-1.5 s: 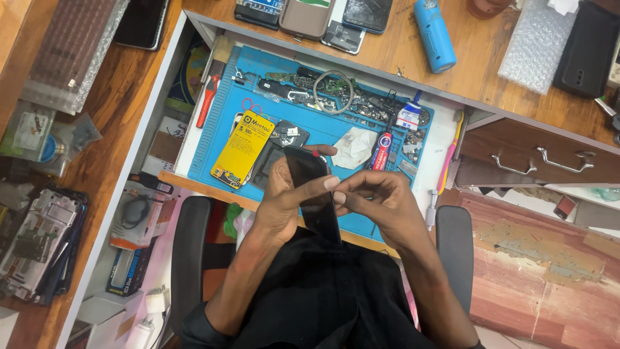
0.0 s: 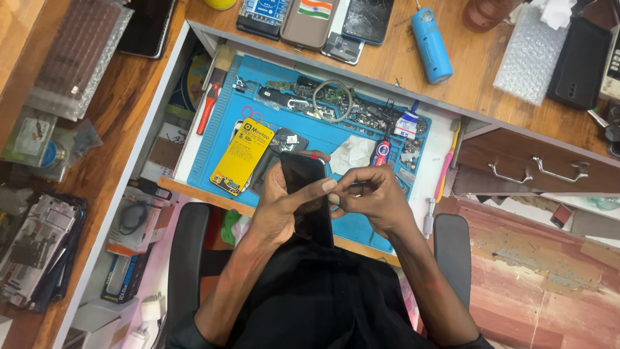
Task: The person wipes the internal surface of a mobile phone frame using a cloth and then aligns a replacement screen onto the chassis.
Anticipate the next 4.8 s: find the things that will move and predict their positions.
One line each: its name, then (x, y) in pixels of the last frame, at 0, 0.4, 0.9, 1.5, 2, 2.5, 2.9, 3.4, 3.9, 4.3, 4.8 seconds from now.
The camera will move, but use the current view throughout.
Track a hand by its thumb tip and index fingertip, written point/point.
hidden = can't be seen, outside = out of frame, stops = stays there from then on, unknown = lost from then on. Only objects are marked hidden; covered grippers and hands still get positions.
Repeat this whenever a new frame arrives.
blue phone with cracked screen: (368, 17) (368, 17) (368, 17) (368, 17) (368, 17) (368, 17) (368, 17) outside (492, 55) (473, 65) (474, 70)
left hand: (329, 185)/(322, 161) (330, 187)/(323, 163) (330, 186)/(322, 164) (329, 185)/(321, 166) (328, 183)/(320, 163) (292, 165)/(305, 162) (291, 182)/(300, 167) (293, 179)/(310, 164) stops
right hand: (334, 194)/(334, 194) (334, 194)/(335, 194) (336, 193)/(335, 193) (334, 191)/(335, 193) (335, 192)/(335, 191) (345, 161)/(340, 154) (358, 6)/(376, 3) (359, 9)/outside (465, 85)/(530, 52) (442, 87)/(499, 63) (343, 84)/(363, 37)

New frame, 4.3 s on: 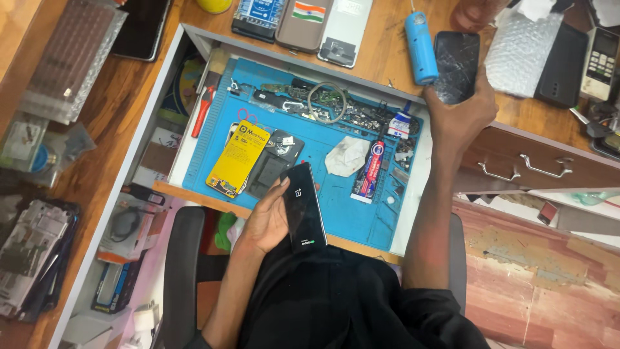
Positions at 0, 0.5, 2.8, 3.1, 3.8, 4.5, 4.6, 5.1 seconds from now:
black OnePlus smartphone: (303, 207) (304, 206) (311, 206) (314, 206) (315, 211) stops
blue phone with cracked screen: (455, 66) (457, 71) (457, 71) (457, 71) (457, 71) (474, 80) (480, 78) (430, 40)
left hand: (286, 180)/(302, 168) (286, 179)/(305, 169) (287, 171)/(314, 167) (290, 172)/(317, 168) stops
right hand: (429, 88)/(480, 64) (333, 87)/(351, 42) outside outside (458, 95)/(478, 77) (469, 128)/(470, 94) (483, 128)/(490, 95) (459, 71)/(461, 56)

